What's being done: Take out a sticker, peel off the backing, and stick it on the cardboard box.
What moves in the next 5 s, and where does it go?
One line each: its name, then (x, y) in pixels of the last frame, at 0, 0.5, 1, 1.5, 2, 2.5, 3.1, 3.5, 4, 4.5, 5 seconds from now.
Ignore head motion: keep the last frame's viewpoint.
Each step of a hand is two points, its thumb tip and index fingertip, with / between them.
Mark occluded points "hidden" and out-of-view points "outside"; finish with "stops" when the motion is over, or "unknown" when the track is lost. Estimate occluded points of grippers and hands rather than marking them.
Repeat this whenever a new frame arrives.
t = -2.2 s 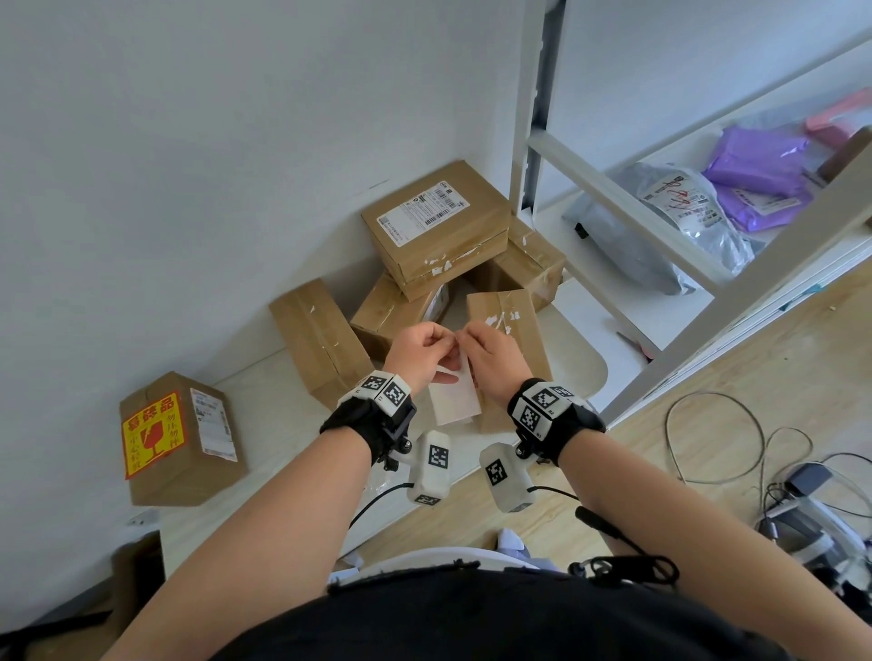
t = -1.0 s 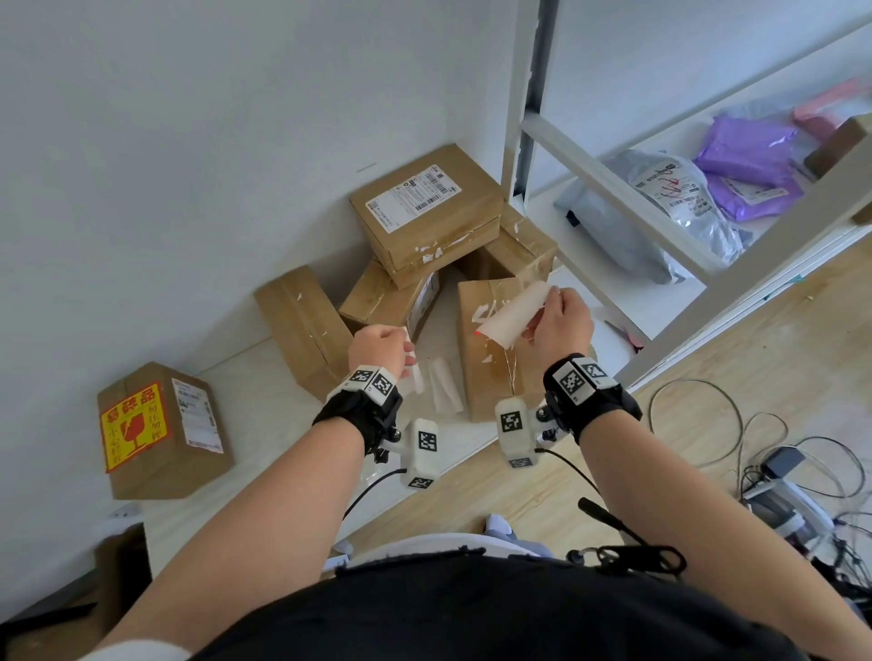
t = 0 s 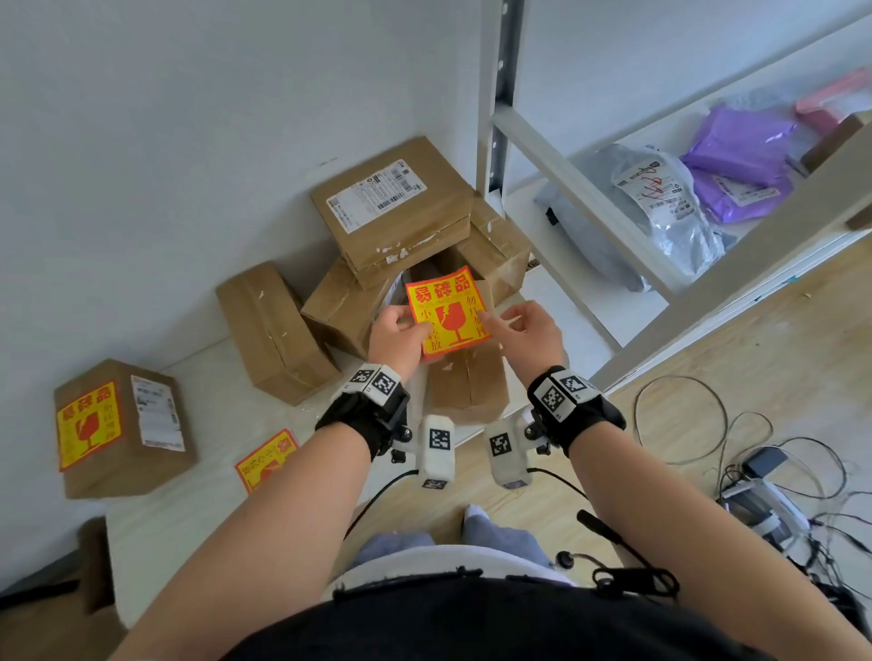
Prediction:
small taped cardboard box: (463, 361) (463, 361) (463, 361) (463, 361) (463, 361) (463, 361) (463, 361) (463, 361) (463, 361) (462, 348) (402, 320)
yellow and red fragile sticker: (447, 312) (456, 335) (457, 337) (463, 337) (466, 338) (464, 339) (464, 339) (466, 339) (462, 340) (462, 342) (399, 310)
left hand: (428, 324)/(419, 314) (422, 322)/(419, 327) (421, 320)/(418, 332) (431, 324)/(428, 331) (432, 321)/(428, 329) (435, 324)/(429, 330) (433, 325)/(426, 332) (444, 331)/(438, 293) (458, 334)/(430, 296) (435, 329)/(437, 333) (336, 307)/(361, 329)
right hand: (482, 305)/(498, 319) (485, 337)/(486, 352) (488, 337)/(489, 349) (494, 338)/(492, 348) (494, 336)/(494, 346) (494, 336)/(497, 347) (492, 332)/(499, 346) (492, 329)/(512, 343) (475, 339)/(487, 306) (495, 324)/(485, 330) (425, 284)/(423, 283)

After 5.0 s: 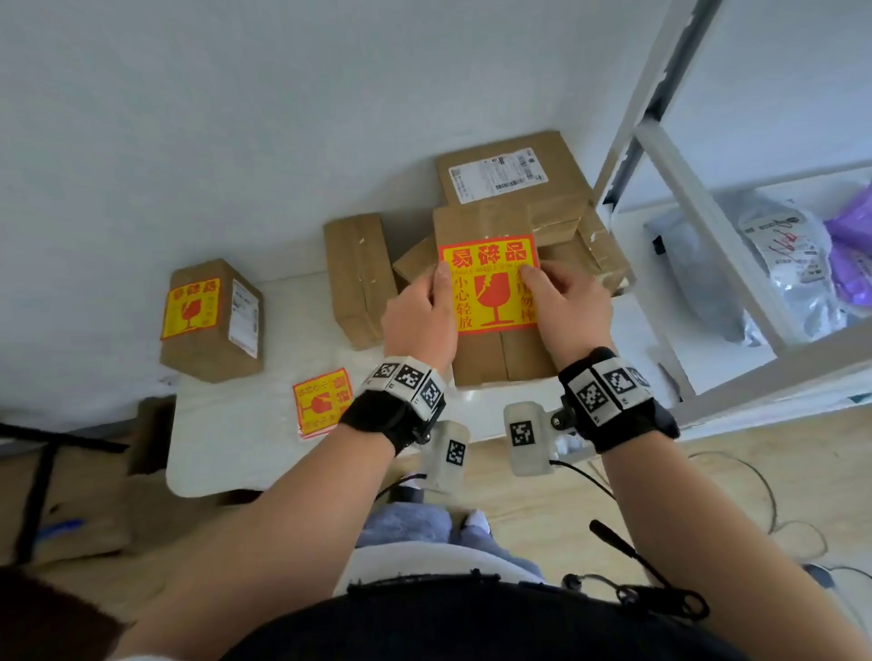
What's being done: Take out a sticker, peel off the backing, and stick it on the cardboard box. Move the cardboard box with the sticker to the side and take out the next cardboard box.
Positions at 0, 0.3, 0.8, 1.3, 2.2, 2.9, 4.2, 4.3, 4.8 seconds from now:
small taped cardboard box: (492, 294) (381, 238) (267, 265) (285, 296) (268, 302) stops
yellow and red fragile sticker: (490, 285) (376, 235) (250, 250) (267, 287) (250, 287) stops
long taped cardboard box: (360, 278) (360, 278) (360, 278) (360, 278) (356, 276) (332, 259) (500, 282) (506, 301) (546, 339)
left hand: (442, 261)/(453, 291) (315, 204)/(335, 212) (211, 234)/(212, 261) (241, 275)/(226, 288) (285, 247)/(269, 215) (340, 259)/(290, 279) (501, 240)/(443, 273) (518, 257)/(457, 289) (530, 353)/(500, 337)
right hand: (529, 264)/(523, 266) (412, 214)/(406, 231) (268, 242)/(282, 240) (285, 282)/(291, 275) (354, 262)/(367, 242) (357, 292)/(351, 279) (550, 285)/(536, 291) (564, 301)/(550, 308) (566, 359)/(578, 354)

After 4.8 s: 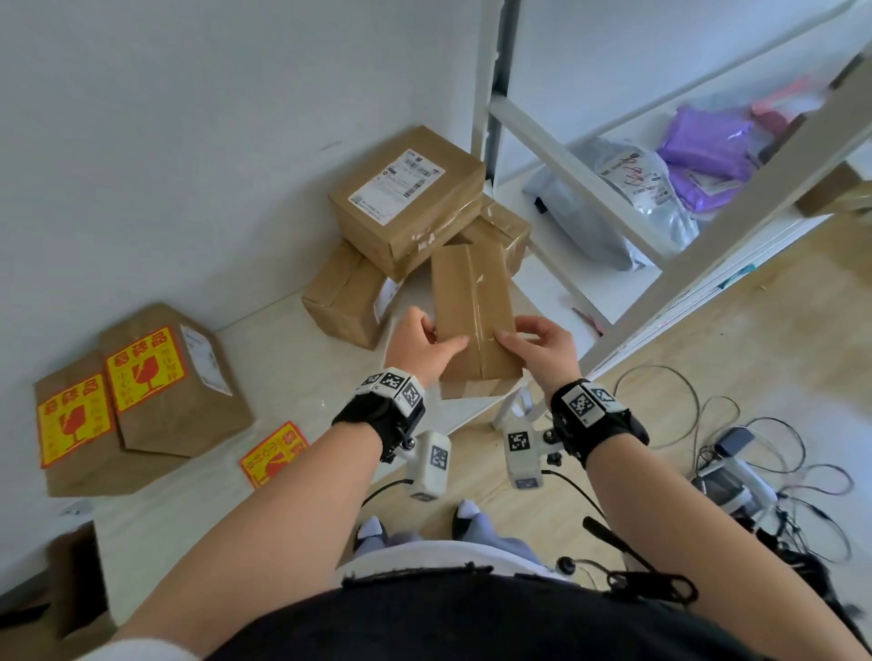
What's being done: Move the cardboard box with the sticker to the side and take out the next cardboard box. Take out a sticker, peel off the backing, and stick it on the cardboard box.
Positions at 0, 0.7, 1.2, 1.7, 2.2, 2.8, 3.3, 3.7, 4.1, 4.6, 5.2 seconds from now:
long taped cardboard box: (476, 319) (452, 327) stops
yellow and red fragile sticker: hidden hidden hidden hidden (291, 464) (305, 430) (327, 347) (365, 344) (410, 343) (420, 339) (421, 324)
clear plastic bag of fragile stickers: (275, 457) (275, 457) (275, 457) (284, 459) (280, 466) (294, 455) (281, 435) (299, 447) stops
left hand: (467, 337)/(434, 331) (429, 348)/(412, 323) (326, 370)/(293, 362) (293, 448)/(256, 454) (286, 464)/(254, 449) (305, 464)/(272, 425) (287, 379)/(276, 379) (354, 289)/(362, 294) (385, 298)/(389, 307) (401, 311)/(399, 313) (396, 299)/(403, 298)
right hand: (500, 331)/(508, 324) (471, 345)/(487, 325) (375, 314)/(394, 276) (369, 416)/(355, 415) (318, 452)/(327, 457) (325, 417)/(327, 430) (348, 330)/(355, 346) (384, 315)/(373, 319) (411, 304)/(403, 288) (405, 313)/(399, 303) (411, 295)/(406, 288)

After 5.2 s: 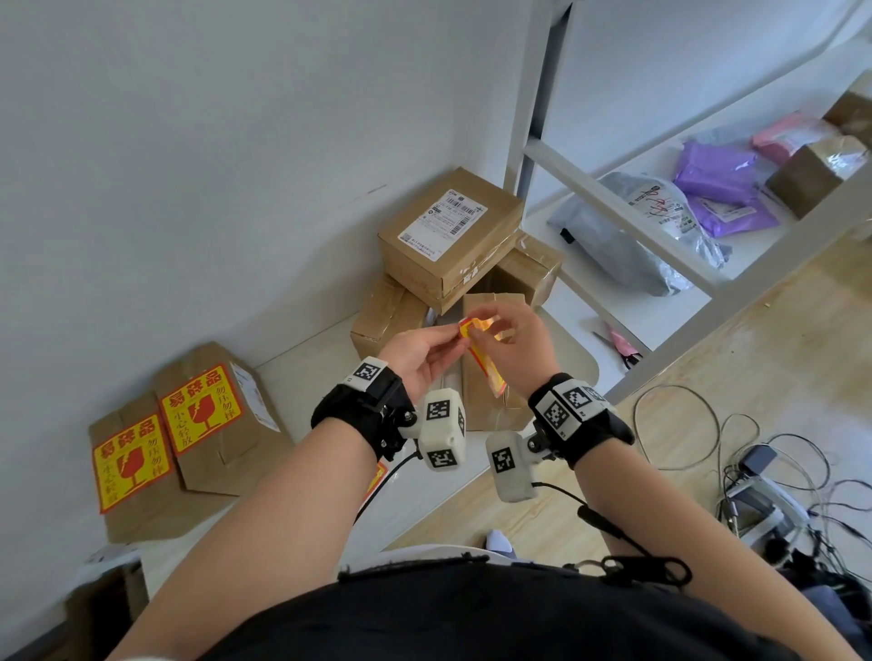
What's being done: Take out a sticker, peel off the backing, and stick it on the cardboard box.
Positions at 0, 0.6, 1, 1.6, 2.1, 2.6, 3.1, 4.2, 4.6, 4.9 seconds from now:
yellow and red fragile sticker: (482, 354) (464, 330) (509, 327) (481, 340) (507, 321) (504, 301) (507, 323) (499, 337) stops
translucent white sticker backing: hidden (452, 355) (415, 355) hidden hidden hidden hidden hidden hidden hidden
left hand: (458, 332)/(465, 330) (443, 332)/(442, 331) (381, 364)/(384, 366) (487, 359)/(477, 319) (481, 323)/(482, 320) (488, 314)/(485, 318) (483, 321)/(470, 354) (475, 337)/(468, 369) (477, 340)/(465, 369) (477, 344)/(447, 353)
right hand: (472, 327)/(467, 321) (485, 321)/(486, 337) (550, 309)/(540, 321) (502, 309)/(500, 314) (521, 294)/(511, 316) (534, 315)/(531, 335) (542, 336)/(539, 352) (531, 346)/(533, 363) (529, 343)/(535, 360) (524, 337)/(539, 363)

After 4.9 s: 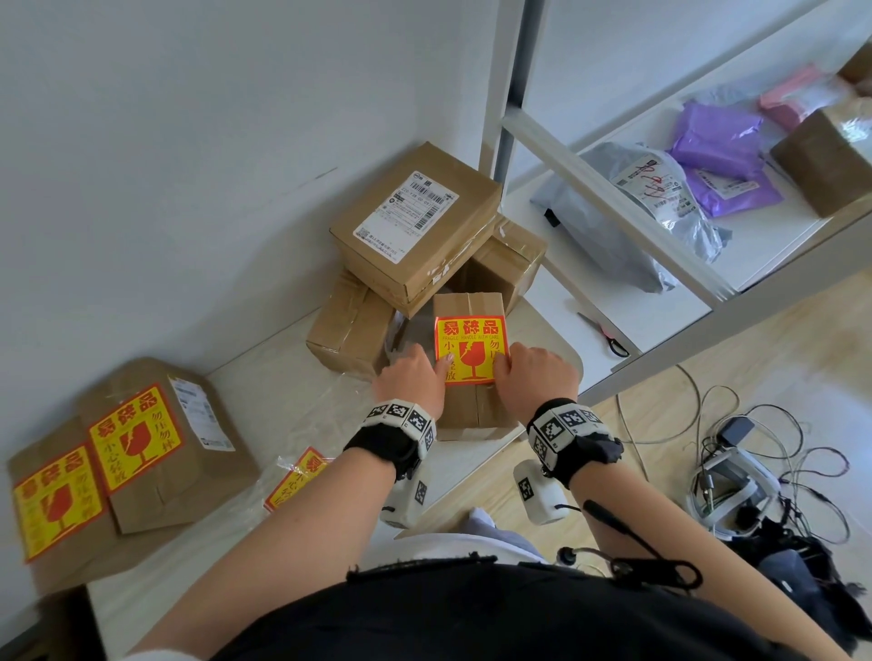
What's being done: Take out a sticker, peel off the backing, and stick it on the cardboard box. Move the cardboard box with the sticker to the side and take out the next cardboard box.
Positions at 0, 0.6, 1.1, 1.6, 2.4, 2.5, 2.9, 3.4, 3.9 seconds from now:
long taped cardboard box: (471, 365) (471, 365) (471, 365) (482, 383) (370, 411) (337, 413) (238, 384) (230, 377) (237, 387)
yellow and red fragile sticker: (471, 349) (472, 344) (472, 344) (481, 367) (347, 404) (311, 406) (214, 385) (206, 373) (211, 380)
left hand: (449, 353)/(417, 362) (476, 351)/(463, 313) (470, 342)/(425, 311) (475, 360)/(458, 362) (304, 412)/(295, 404) (265, 416)/(255, 409) (164, 397)/(153, 402) (169, 383)/(158, 395) (192, 397)/(178, 387)
right hand: (501, 347)/(517, 374) (476, 351)/(481, 312) (481, 339)/(505, 306) (508, 345)/(512, 321) (361, 372)/(361, 328) (323, 371)/(323, 324) (223, 355)/(227, 312) (219, 363)/(227, 348) (234, 373)/(240, 355)

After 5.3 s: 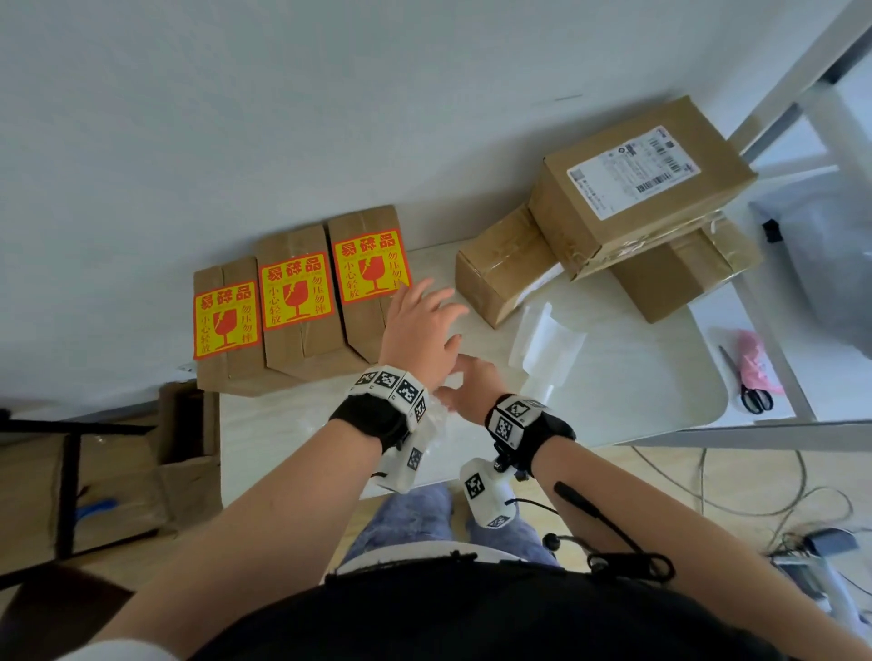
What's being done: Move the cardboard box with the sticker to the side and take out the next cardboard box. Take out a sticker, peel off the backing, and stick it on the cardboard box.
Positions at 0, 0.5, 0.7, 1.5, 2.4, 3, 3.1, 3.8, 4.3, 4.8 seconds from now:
larger cardboard box with white shipping label: (639, 185) (639, 185) (639, 185) (640, 174) (671, 332) (621, 365) (620, 354) (647, 353) (638, 350) (638, 350)
clear plastic bag of fragile stickers: (416, 407) (416, 407) (416, 407) (416, 407) (416, 407) (416, 407) (416, 407) (416, 407) (416, 407) (371, 436)
left hand: (458, 328)/(466, 303) (529, 290)/(508, 241) (582, 244)/(534, 193) (599, 173)/(564, 156) (748, 364)/(649, 308) (680, 369)/(609, 351) (661, 357)/(607, 344) (599, 333)/(561, 319) (418, 382)/(382, 365) (341, 426)/(335, 415)
right hand: (436, 389)/(439, 372) (589, 301)/(591, 273) (667, 245)/(718, 213) (663, 200)/(703, 204) (754, 354)/(718, 346) (683, 372)/(652, 370) (683, 366)/(651, 379) (680, 315)/(700, 289) (507, 352)/(491, 347) (426, 421)/(415, 418)

